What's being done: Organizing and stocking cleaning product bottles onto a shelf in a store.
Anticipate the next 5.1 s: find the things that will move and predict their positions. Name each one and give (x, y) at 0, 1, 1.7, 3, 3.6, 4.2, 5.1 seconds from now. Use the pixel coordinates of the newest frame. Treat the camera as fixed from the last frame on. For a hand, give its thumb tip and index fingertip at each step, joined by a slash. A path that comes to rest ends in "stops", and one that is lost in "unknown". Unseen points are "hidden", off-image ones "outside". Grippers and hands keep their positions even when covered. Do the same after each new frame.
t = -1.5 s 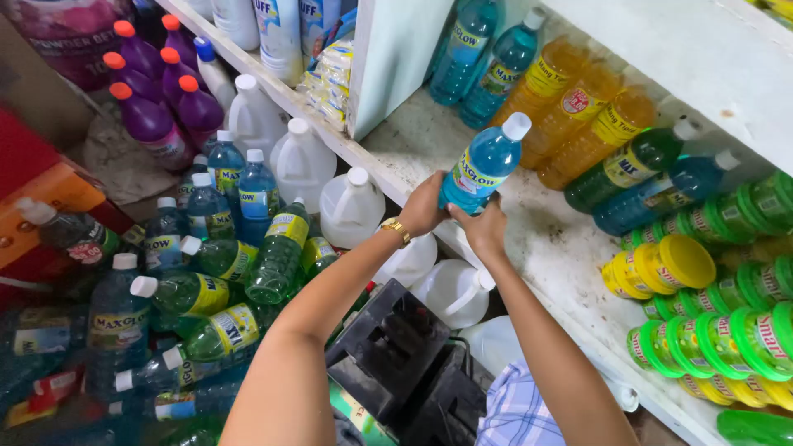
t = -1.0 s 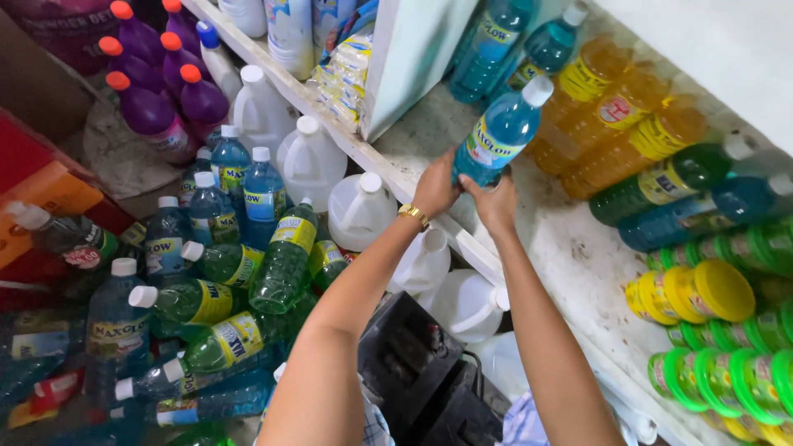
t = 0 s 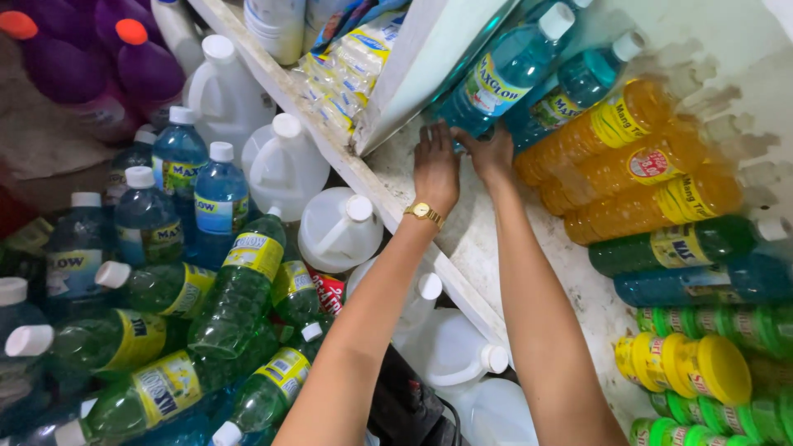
blue MaxGlow dish soap bottle: (498, 81) (485, 59) (503, 73) stops
green MaxGlow dish soap bottle: (242, 282) (242, 282) hidden (297, 275) (376, 296) (542, 246) (536, 253)
left hand: (459, 153)/(440, 121) (429, 147)/(429, 115) (377, 258)/(378, 258) (281, 314)/(259, 304) (383, 435)/(389, 354) (582, 377)/(586, 281) (570, 337)/(573, 273)
right hand: (453, 131)/(474, 116) (441, 118)/(461, 117) (456, 319)/(455, 306) (285, 339)/(282, 334) (385, 424)/(369, 355) (527, 345)/(579, 293) (539, 322)/(592, 292)

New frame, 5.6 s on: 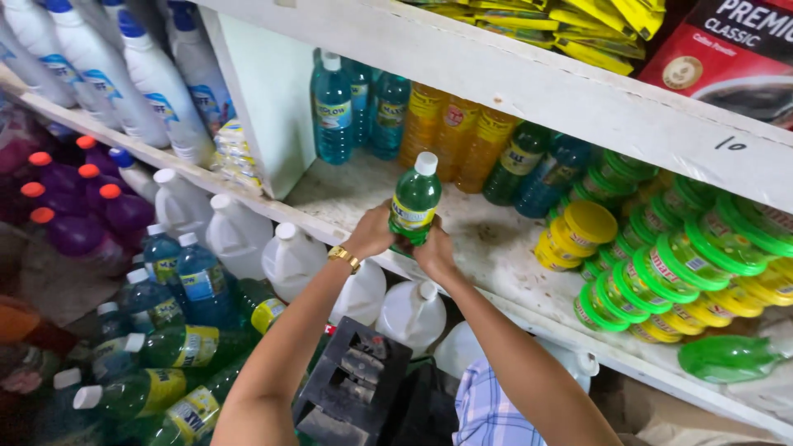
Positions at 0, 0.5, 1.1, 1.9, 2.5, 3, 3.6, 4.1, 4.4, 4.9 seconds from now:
green MaxGlow dish soap bottle: (415, 202) (412, 201) (404, 189) (384, 143) (388, 110) (388, 103) (394, 110) hidden hidden hidden
left hand: (405, 237)/(401, 206) (401, 232)/(399, 203) (402, 235)/(387, 198) (377, 195)/(348, 165) (375, 168)/(348, 152) (374, 167)/(349, 147) (367, 166)/(355, 153) (356, 195)/(354, 199) (315, 248)/(319, 239) (209, 339)/(209, 322)
right hand: (400, 241)/(424, 217) (407, 237)/(429, 213) (404, 234)/(421, 201) (365, 184)/(382, 173) (360, 150)/(383, 126) (361, 143)/(384, 125) (371, 151)/(395, 134) (387, 200)/(383, 194) (408, 325)/(409, 307) (410, 354)/(414, 324)

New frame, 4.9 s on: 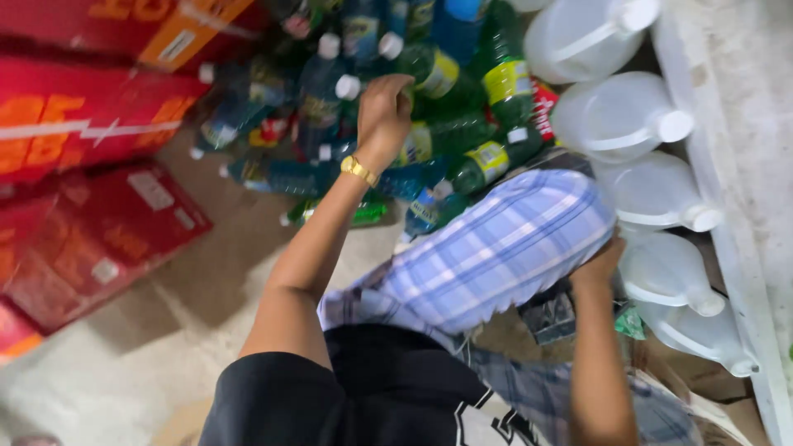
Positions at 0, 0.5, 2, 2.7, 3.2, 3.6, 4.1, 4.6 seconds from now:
green MaxGlow dish soap bottle: (428, 139) (428, 139) (391, 142) (407, 91) (598, 185) outside outside outside
left hand: (400, 95)/(408, 77) (360, 137)/(353, 134) (376, 151)/(372, 149) (408, 166)/(375, 81) (545, 219)/(572, 137) (710, 235)/outside (780, 97)/outside (739, 86)/(785, 10)
right hand: (563, 230)/(596, 207) (575, 214)/(591, 205) (410, 157)/(400, 118) (380, 126)/(419, 84) (552, 209)/(625, 166) (733, 203)/outside outside (771, 30)/outside

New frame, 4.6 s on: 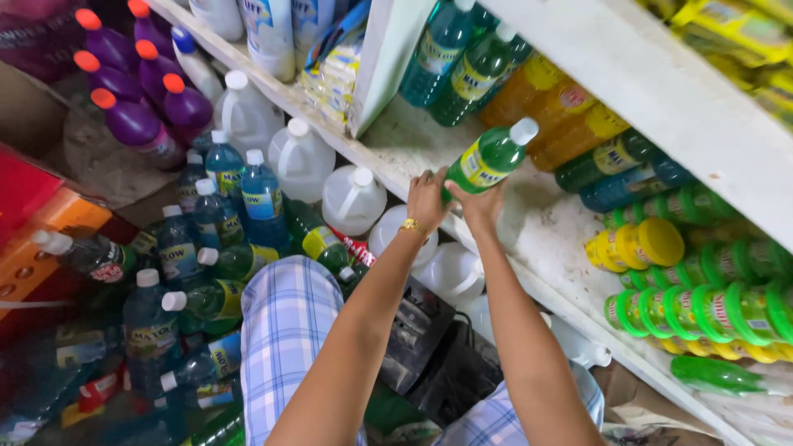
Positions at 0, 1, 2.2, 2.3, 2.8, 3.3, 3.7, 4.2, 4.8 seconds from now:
green MaxGlow dish soap bottle: (487, 161) (493, 117) (481, 123) stops
green MaxGlow dish soap bottle: (304, 345) (304, 345) (304, 345) (304, 345) (304, 345) (304, 345) (304, 345) (321, 334) (299, 321)
left hand: (455, 208)/(448, 171) (449, 186)/(452, 159) (455, 186)/(443, 164) (455, 184)/(443, 165) (436, 204)/(431, 188) (211, 276)/(209, 262) outside/(93, 437) (301, 351)/(290, 338) (293, 323)/(277, 327)
right hand: (448, 183)/(493, 165) (451, 139)/(483, 132) (446, 150)/(471, 144) (453, 160)/(491, 147) (456, 260)/(468, 241) (473, 268)/(487, 249) (381, 229)/(388, 211) (319, 345)/(294, 327) (298, 317)/(282, 300)

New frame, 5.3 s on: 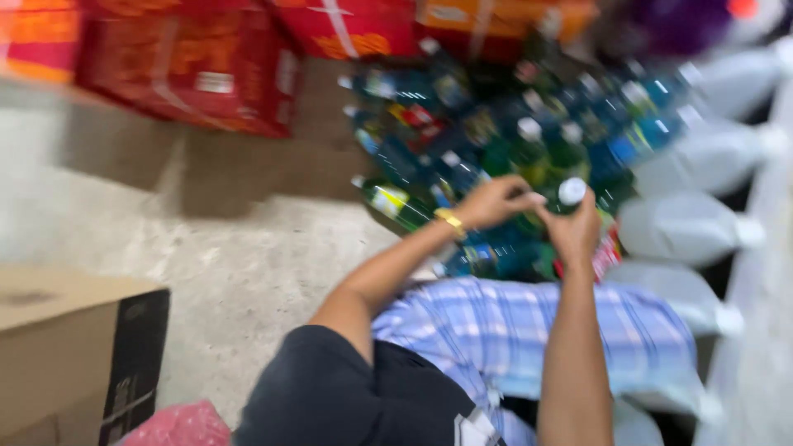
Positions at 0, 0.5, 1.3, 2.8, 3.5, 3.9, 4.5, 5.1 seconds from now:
green MaxGlow dish soap bottle: (567, 208) (551, 197) (661, 332) outside outside outside outside outside
left hand: (538, 203)/(527, 198) (510, 242)/(509, 187) (592, 352)/(619, 297) outside outside outside outside outside
right hand: (536, 200)/(570, 186) (569, 185)/(567, 182) (609, 332)/(633, 317) outside outside outside outside outside

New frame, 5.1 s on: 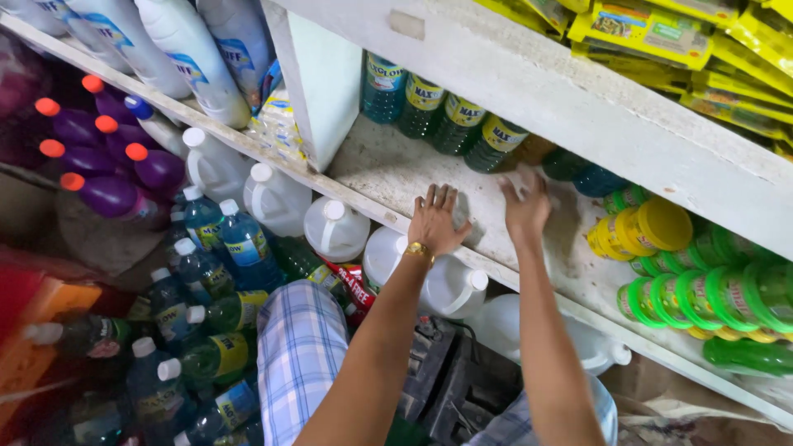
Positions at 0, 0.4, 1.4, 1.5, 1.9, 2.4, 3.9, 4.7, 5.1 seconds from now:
green MaxGlow dish soap bottle: (217, 359) (217, 359) (217, 359) (217, 359) (217, 359) (219, 355) (266, 415) (523, 345) (546, 277)
left hand: (469, 223)/(452, 188) (448, 221)/(439, 193) outside outside (189, 411)/(179, 405) (183, 367)/(181, 370) outside outside/(594, 423) (595, 335)/(598, 296)
right hand: (501, 182)/(522, 171) (527, 333)/(515, 340) outside outside (228, 414)/(210, 399) (221, 409)/(213, 394) outside/(284, 420) (510, 363)/(558, 344) (540, 294)/(583, 278)

